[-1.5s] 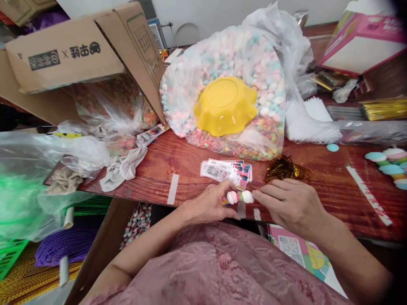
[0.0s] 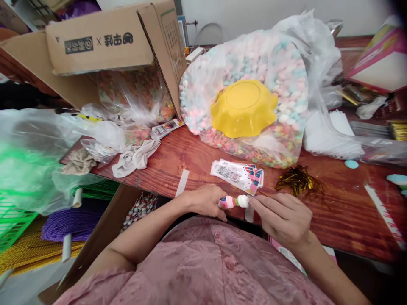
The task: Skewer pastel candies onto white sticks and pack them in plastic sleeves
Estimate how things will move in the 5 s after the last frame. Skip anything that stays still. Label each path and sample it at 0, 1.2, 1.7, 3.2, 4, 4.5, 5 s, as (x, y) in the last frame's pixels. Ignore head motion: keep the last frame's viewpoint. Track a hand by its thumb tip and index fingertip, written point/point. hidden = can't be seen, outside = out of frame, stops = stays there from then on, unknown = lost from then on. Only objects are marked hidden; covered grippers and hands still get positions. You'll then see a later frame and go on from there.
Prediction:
pastel candy skewer: (236, 202) (235, 197) (236, 200) (225, 186) (224, 192) (224, 201) (224, 207)
printed plastic sleeve: (223, 202) (219, 194) (221, 199) (220, 187) (215, 190) (218, 199) (221, 206)
left hand: (227, 221)/(221, 212) (219, 202)/(225, 182) (221, 204)/(219, 200) (225, 197)/(228, 187) (215, 193)/(211, 195) (216, 198)/(214, 198) (215, 204)/(217, 203)
right hand: (261, 208)/(250, 205) (259, 203)/(250, 202) (261, 205)/(250, 204) (250, 187)/(244, 193) (258, 200)/(249, 205) (247, 196)/(240, 199) (230, 202)/(229, 206)

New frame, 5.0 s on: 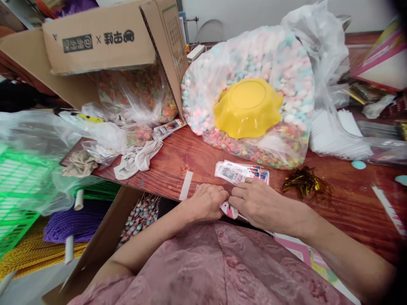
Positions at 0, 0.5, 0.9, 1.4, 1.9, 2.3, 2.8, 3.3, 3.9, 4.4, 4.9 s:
pastel candy skewer: (230, 210) (231, 210) (230, 200) (230, 198) (229, 194) (230, 186) (226, 193) (234, 198) (220, 210) (220, 208) (223, 203)
printed plastic sleeve: (227, 208) (227, 208) (227, 200) (227, 198) (226, 194) (229, 187) (227, 201) (235, 207) (212, 212) (213, 211) (217, 207)
left hand: (221, 206)/(222, 205) (224, 210)/(220, 209) (224, 202)/(219, 203) (238, 203)/(225, 206) (233, 186)/(229, 191) (235, 177)/(234, 180) (228, 182)/(231, 188) (238, 182)/(239, 188) (239, 207)/(231, 213) (235, 202)/(229, 209) (240, 203)/(235, 212)
right hand: (237, 205)/(236, 209) (238, 205)/(243, 213) (263, 200)/(256, 196) (250, 197)/(235, 196) (246, 180)/(234, 179) (233, 186)/(234, 184) (229, 181)/(227, 180) (236, 174)/(235, 178) (241, 198)/(240, 203) (244, 202)/(233, 200) (249, 202)/(247, 206)

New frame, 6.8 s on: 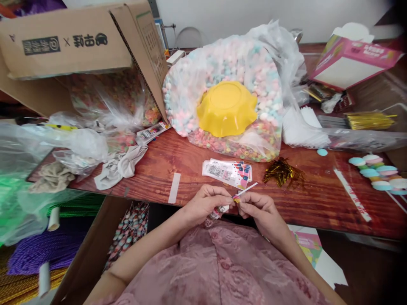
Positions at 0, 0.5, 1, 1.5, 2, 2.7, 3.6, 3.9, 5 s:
pastel candy skewer: (223, 208) (226, 201) (219, 200) (227, 195) (205, 230) (206, 203) (212, 185) (210, 198) hidden
printed plastic sleeve: (216, 213) (224, 203) (218, 201) (228, 195) (197, 228) (203, 197) (212, 186) (212, 197) hidden
gold twist tie: (237, 201) (233, 191) (219, 186) (223, 186) (220, 228) hidden hidden hidden hidden
left hand: (234, 201)/(232, 205) (234, 192)/(233, 198) (226, 192)/(223, 200) (227, 195)/(224, 207) (221, 234)/(220, 232) (209, 210)/(206, 202) (221, 192)/(218, 193) (202, 199)/(208, 195) (222, 174)/(227, 175)
right hand: (239, 204)/(239, 208) (244, 198)/(238, 196) (228, 192)/(227, 184) (226, 197)/(229, 201) (231, 232)/(218, 235) (220, 211)/(220, 216) (220, 181)/(220, 187) (209, 205)/(212, 201) (390, 189)/(388, 190)

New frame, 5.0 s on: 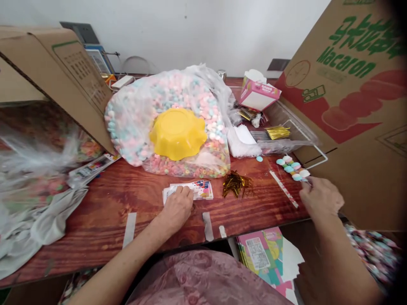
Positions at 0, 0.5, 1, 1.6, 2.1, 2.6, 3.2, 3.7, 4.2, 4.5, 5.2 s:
pastel candy skewer: (296, 167) (270, 175) (240, 183) (221, 196) (216, 198) (215, 205) (220, 205) (220, 205) (222, 203) (225, 200) (226, 199)
printed plastic sleeve: (188, 191) (188, 191) (190, 193) (188, 193) (187, 194) (187, 195) (189, 203) (189, 199) (189, 201) (187, 197) (186, 191)
left hand: (185, 201)/(190, 199) (184, 205)/(188, 206) (188, 205)/(189, 206) (179, 207)/(180, 212) (179, 205)/(177, 207) (180, 204)/(174, 209) (184, 208)/(184, 207) (183, 203)/(185, 204) (179, 210)/(185, 205) (179, 214)/(182, 206) (177, 204)/(180, 206)

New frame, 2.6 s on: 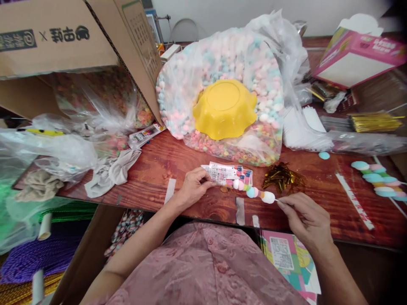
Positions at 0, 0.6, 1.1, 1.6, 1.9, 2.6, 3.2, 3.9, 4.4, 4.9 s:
pastel candy skewer: (254, 192) (259, 194) (259, 194) (261, 192) (265, 191) (267, 190) (254, 191) (244, 201) (249, 196) (250, 197)
printed plastic sleeve: (221, 175) (221, 183) (221, 180) (221, 182) (220, 177) (220, 172) (218, 184) (216, 184) (220, 187) (219, 187)
left hand: (215, 182)/(210, 185) (219, 186)/(218, 186) (219, 182)/(219, 184) (213, 187)/(219, 184) (213, 190)/(216, 184) (213, 181)/(214, 183) (212, 184)/(213, 189) (214, 185)/(213, 188) (209, 188)/(218, 194) (213, 187)/(222, 193)
right hand: (280, 204)/(278, 205) (285, 209)/(284, 209) (285, 208)/(283, 209) (285, 208)/(284, 209) (287, 207)/(288, 208) (288, 207)/(288, 207) (279, 205)/(278, 206) (271, 212)/(269, 213) (275, 208)/(273, 210) (274, 209)/(273, 210)

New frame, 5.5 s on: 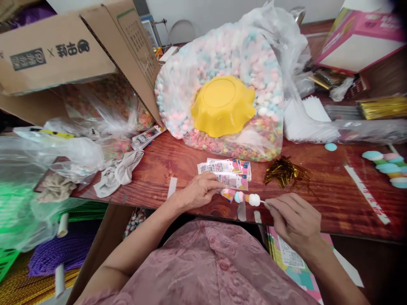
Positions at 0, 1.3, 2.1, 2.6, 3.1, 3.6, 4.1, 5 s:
pastel candy skewer: (240, 197) (224, 200) (221, 188) (219, 196) (220, 203) (215, 202) (228, 164) (198, 170)
printed plastic sleeve: (223, 192) (216, 200) (208, 189) (208, 199) (210, 202) (209, 202) (216, 153) (169, 154)
left hand: (219, 188)/(227, 190) (229, 215)/(225, 207) (201, 198)/(206, 188) (218, 209)/(221, 196) (217, 208)/(211, 205) (219, 214)/(209, 204) (218, 184)/(208, 141) (179, 143)/(186, 159)
right hand: (270, 207)/(266, 206) (255, 200)/(248, 204) (245, 185)/(242, 190) (252, 196)/(243, 197) (252, 206)/(247, 208) (239, 205)/(238, 211) (242, 185)/(239, 190) (225, 178)/(218, 178)

